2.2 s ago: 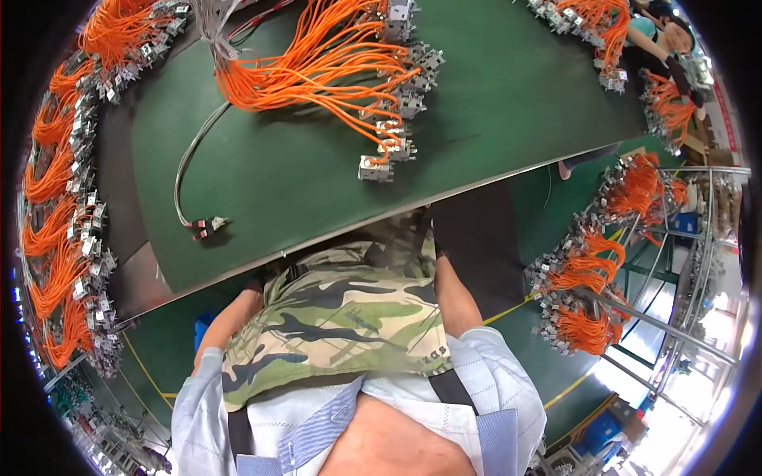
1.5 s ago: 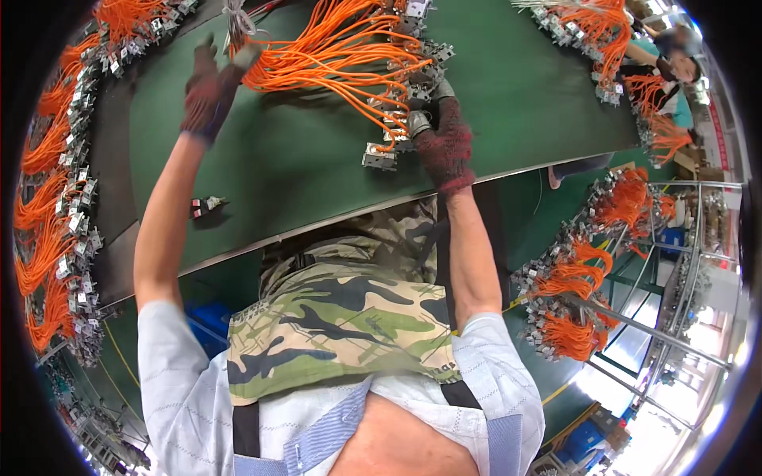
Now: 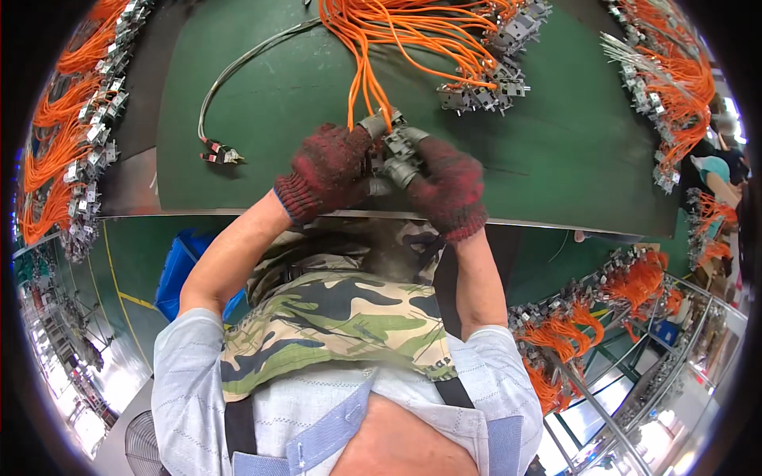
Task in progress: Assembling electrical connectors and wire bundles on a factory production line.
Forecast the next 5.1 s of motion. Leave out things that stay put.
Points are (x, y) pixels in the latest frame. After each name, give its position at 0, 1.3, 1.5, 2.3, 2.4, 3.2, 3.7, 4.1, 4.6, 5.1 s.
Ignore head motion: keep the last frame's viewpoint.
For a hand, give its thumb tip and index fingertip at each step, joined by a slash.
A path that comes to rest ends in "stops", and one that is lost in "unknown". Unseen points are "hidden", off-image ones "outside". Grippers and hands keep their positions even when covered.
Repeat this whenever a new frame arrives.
orange wire bundle with metal connectors: (399, 36) (404, 32) (403, 34) (375, 28) (378, 25) (346, 45) (343, 50) (370, 33) (367, 41) (364, 34)
left hand: (380, 185)/(382, 126) (401, 168)/(405, 100) (407, 179)/(415, 136) (477, 74)/(478, 55) (483, 75)/(483, 57) (455, 107)/(454, 96) (426, 90)/(454, 74) (464, 147)/(481, 106) (411, 184)/(433, 164) (477, 97)/(484, 68)
right hand: (402, 162)/(411, 131) (473, 104)/(495, 64) (457, 114)/(470, 75) (489, 113)/(531, 85) (490, 103)/(522, 80) (484, 122)/(493, 91) (464, 132)/(465, 104) (518, 67)/(574, 35) (468, 104)/(504, 67) (470, 135)/(497, 106)

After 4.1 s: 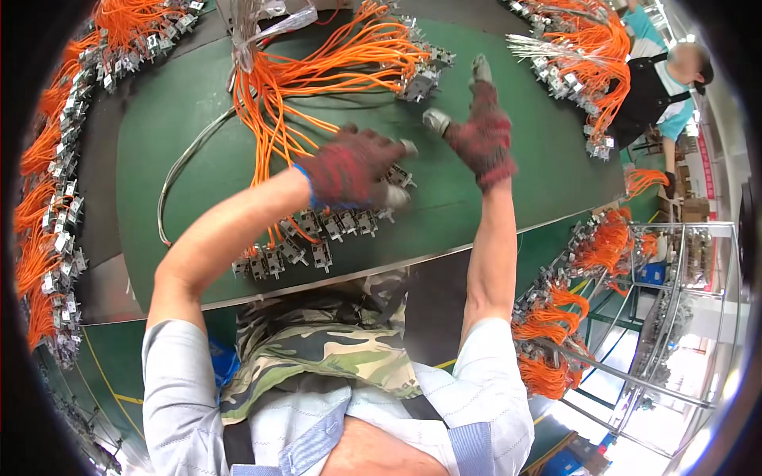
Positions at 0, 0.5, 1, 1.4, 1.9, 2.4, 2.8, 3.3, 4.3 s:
orange wire bundle with metal connectors: (292, 101) (289, 110) (288, 104) (295, 94) (290, 115) (313, 144) (301, 147) (295, 145) (309, 171)
grey test lead with probe clip: (164, 190) (164, 190) (164, 190) (164, 190) (164, 190) (164, 190) (164, 179) (176, 120) (132, 157)
left hand: (399, 197)/(405, 154) (361, 244)/(375, 220) (398, 155)/(399, 124) (410, 99)/(390, 84) (390, 172)/(386, 168) (292, 142)/(295, 109) (160, 212)/(148, 200) (174, 141)/(173, 113) (410, 86)/(418, 82)
right hand: (430, 108)/(476, 60) (392, 159)/(416, 117) (401, 185)/(420, 148) (410, 96)/(430, 59) (419, 134)/(426, 106) (420, 166)/(426, 130) (417, 161)/(429, 126) (398, 169)/(426, 127) (411, 156)/(432, 130)

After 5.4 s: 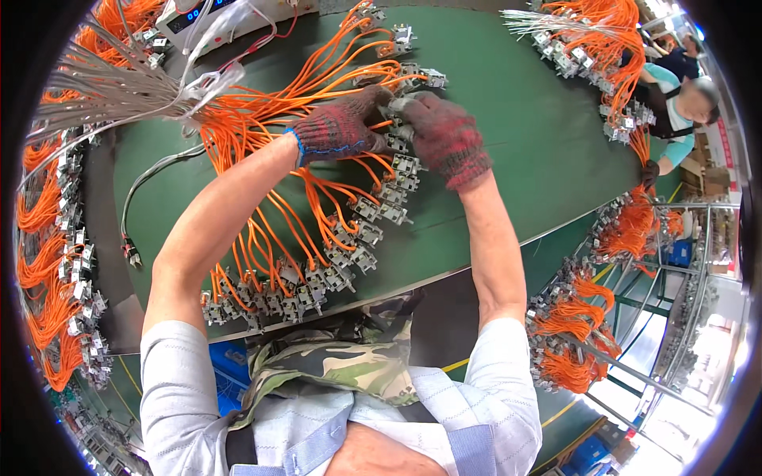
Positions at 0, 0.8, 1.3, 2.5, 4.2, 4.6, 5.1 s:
orange wire bundle with metal connectors: (304, 184) (305, 170) (309, 180) (312, 166) (329, 161) (333, 161) (299, 163)
left hand: (385, 145)/(385, 100) (387, 85)/(372, 59) (407, 88)/(387, 77) (394, 77)/(379, 85) (395, 72)/(395, 75) (401, 68)/(396, 69) (249, 155)/(208, 137)
right hand: (399, 128)/(397, 104) (407, 70)/(412, 63) (413, 108)/(419, 105) (395, 90)/(395, 74) (435, 72)/(428, 60) (433, 61)/(429, 51) (416, 60)/(413, 44)

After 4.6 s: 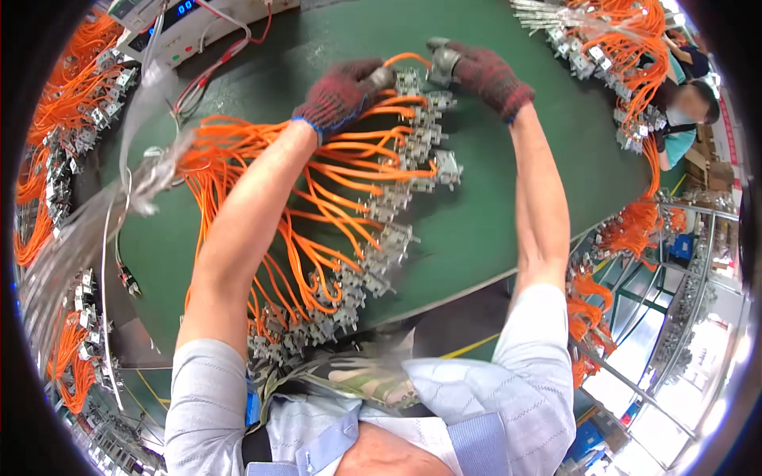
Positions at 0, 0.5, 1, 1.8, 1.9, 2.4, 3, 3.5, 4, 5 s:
orange wire bundle with metal connectors: (312, 196) (271, 215) (253, 195) (176, 267) (162, 296) (162, 296) (162, 296) (162, 296) (233, 192) (290, 219)
grey test lead with probe clip: (121, 262) (121, 262) (121, 262) (139, 193) (102, 195) (67, 380) (323, 433) (385, 297) (405, 248) (513, 158)
left hand: (389, 75)/(384, 73) (221, 199)/(177, 183) (246, 84)/(234, 75) (148, 164)/(145, 161) (114, 174)/(112, 170) unknown
right hand: (428, 65)/(423, 50) (407, 64)/(403, 43) (427, 87)/(433, 73) (441, 86)/(457, 67) (455, 87)/(472, 63) (193, 303)/(136, 238) (410, 298)/(394, 252) (392, 350)/(400, 304) (395, 370)/(422, 308) (514, 141)/(520, 135)

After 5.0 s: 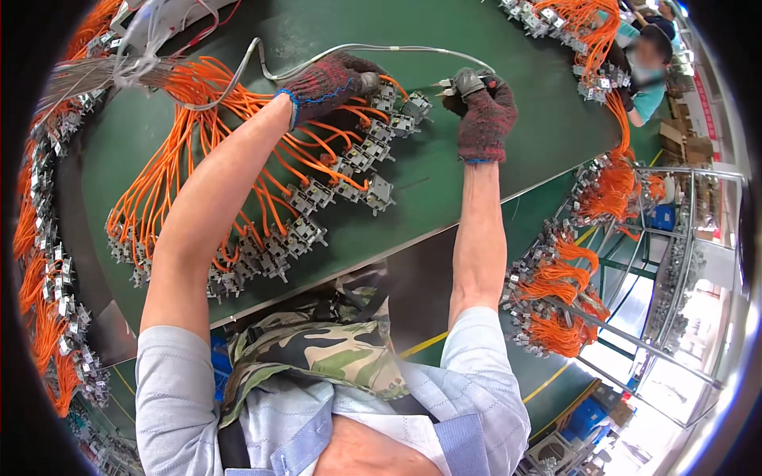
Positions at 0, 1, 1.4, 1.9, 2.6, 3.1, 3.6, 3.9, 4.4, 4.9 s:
orange wire bundle with metal connectors: (262, 161) (257, 168) (257, 171) (257, 178) stops
grey test lead with probe clip: (458, 57) (444, 44) (415, 24) (408, 24) (413, 27) (420, 42) (446, 62) (443, 58) (454, 68) (444, 83)
right hand: (469, 73)/(475, 72) (440, 64)/(450, 60) (402, 64)/(413, 51) (400, 64)/(403, 49) (405, 64)/(410, 50) (404, 76)/(410, 63) (434, 91)/(440, 76) (423, 95)/(429, 80) (426, 98)/(435, 86) (413, 117)/(426, 100)

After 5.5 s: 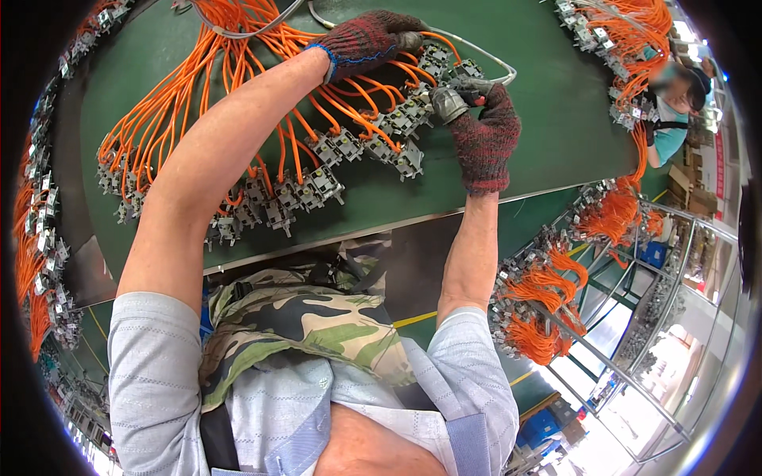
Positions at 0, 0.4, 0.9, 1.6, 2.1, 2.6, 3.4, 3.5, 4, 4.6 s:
orange wire bundle with metal connectors: (280, 125) (280, 126) (275, 121) (263, 133) (263, 136) stops
grey test lead with probe clip: (506, 71) (504, 84) (495, 81) (497, 86) (496, 84) (492, 93) (494, 86) (499, 89) (492, 108) (495, 105)
left hand: (421, 41)/(419, 26) (418, 40)/(417, 29) (417, 38)/(417, 9) (381, 76)/(380, 39) (384, 77)/(383, 35) (381, 79)/(386, 40) (380, 87)/(391, 56) (380, 83)/(390, 53) (387, 88)/(395, 48) (380, 113)/(393, 42)
right hand: (441, 93)/(457, 86) (438, 104)/(455, 95) (433, 108)/(446, 99) (423, 125)/(443, 107) (433, 118)/(451, 102) (433, 127)/(447, 111) (414, 144)/(427, 126) (415, 144)/(430, 128) (425, 142)/(441, 131) (424, 133)/(445, 123)

